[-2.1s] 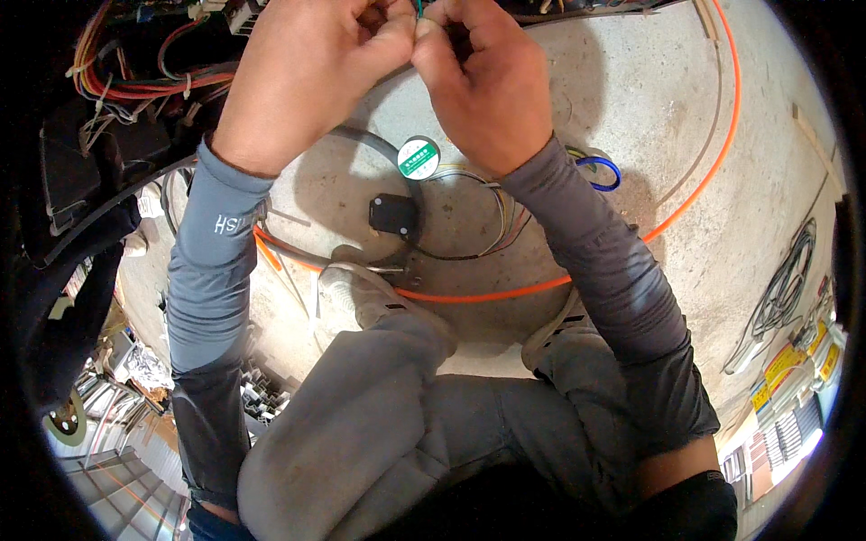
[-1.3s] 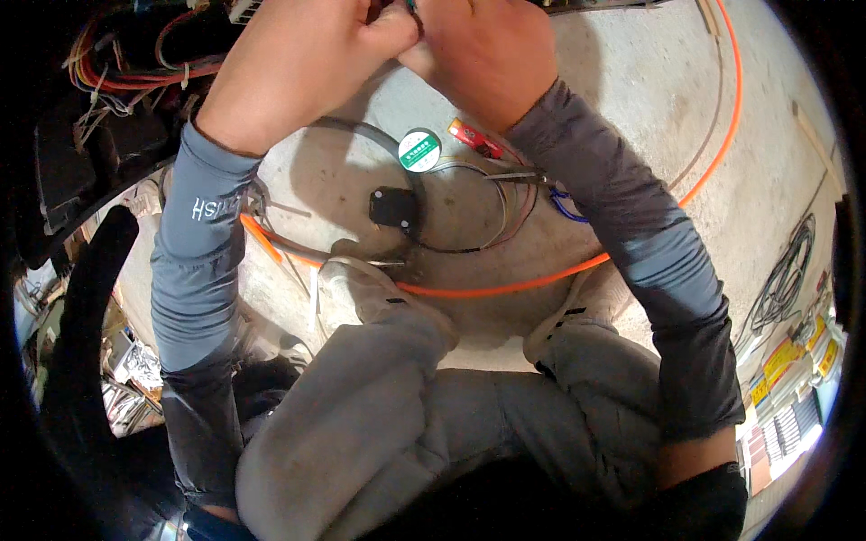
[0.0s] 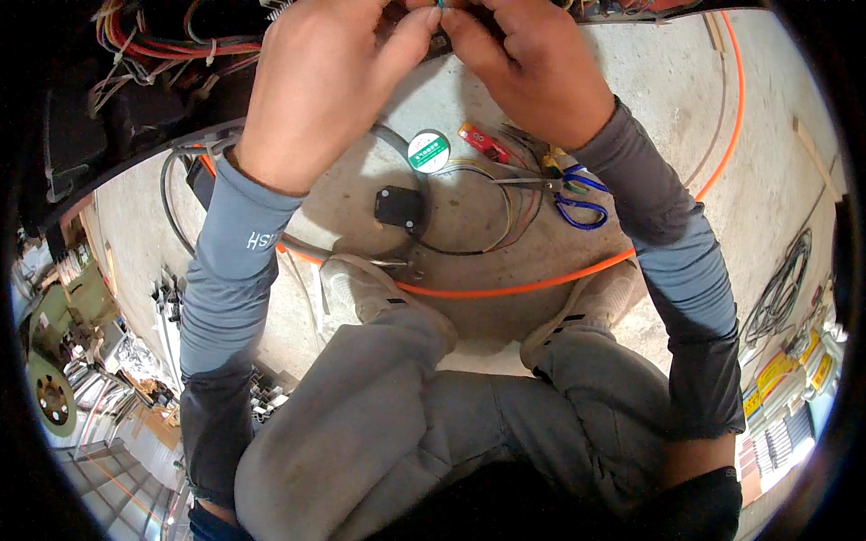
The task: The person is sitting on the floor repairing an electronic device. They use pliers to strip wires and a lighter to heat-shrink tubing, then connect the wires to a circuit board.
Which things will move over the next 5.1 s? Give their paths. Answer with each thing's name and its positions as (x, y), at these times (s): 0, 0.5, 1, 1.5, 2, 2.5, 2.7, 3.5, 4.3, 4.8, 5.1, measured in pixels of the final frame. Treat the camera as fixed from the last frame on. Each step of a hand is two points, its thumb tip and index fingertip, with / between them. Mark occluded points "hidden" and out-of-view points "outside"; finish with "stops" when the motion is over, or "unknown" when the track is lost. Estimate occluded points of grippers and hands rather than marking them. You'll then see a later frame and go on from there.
blue-handled scissors: (556, 187) (556, 187) (556, 187) (556, 187) (556, 187) (556, 187) (556, 187) (556, 187) (567, 175) (617, 176) (617, 176)
thin green wire: (441, 5) (430, 3) (435, 2) outside outside (420, 1) (419, 2) (425, 2) hidden hidden hidden
left hand: (423, 20)/(406, 5) (423, 17)/outside (410, 17)/outside (408, 23)/outside (418, 7)/(401, 8) (416, 7)/(402, 18) (417, 1)/(409, 14) (417, 11)/(403, 16) (465, 240)/(463, 218) (490, 256)/(488, 225) (487, 272)/(483, 238)
right hand: (454, 25)/(464, 7) (446, 17)/(459, 2) (452, 13)/(457, 6) (456, 26)/outside (448, 16)/outside (434, 16)/outside (438, 17)/outside (450, 24)/(463, 3) (573, 196)/(552, 161) (622, 224)/(619, 204) (528, 218)/(524, 231)

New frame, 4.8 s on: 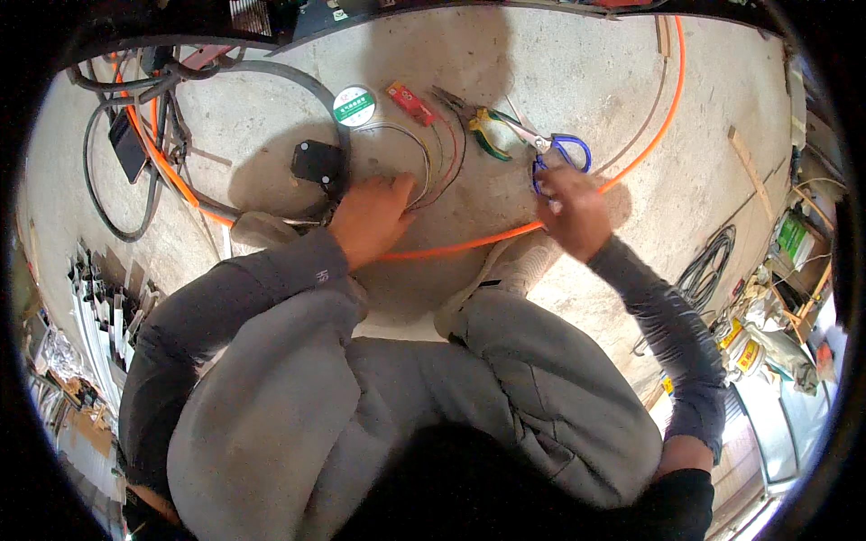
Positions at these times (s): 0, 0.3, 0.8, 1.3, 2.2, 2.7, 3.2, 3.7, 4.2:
black module with wire leads: (317, 162) (326, 160) (269, 170) (255, 188) (256, 176) (244, 176) (264, 158) (273, 159) (280, 154)
smartphone: (129, 145) (129, 145) (129, 145) (129, 145) (129, 145) (126, 144) (136, 137) (132, 160) (234, 159)
left hand: (407, 220)/(406, 189) (404, 233)/(401, 199) (406, 188)/(414, 170) (366, 164)/(385, 154) (408, 209)/(421, 182) (147, 131)/(127, 136) (144, 128)/(117, 140) (128, 162)/(113, 154) (227, 159)/(223, 120)
right hand: (544, 193)/(542, 174) (448, 182)/(443, 195) (412, 229)/(412, 230) (427, 191)/(429, 191) (439, 218)/(438, 202) (441, 214)/(440, 196) (428, 204)/(428, 189) (432, 197)/(434, 187) (439, 200)/(438, 187)

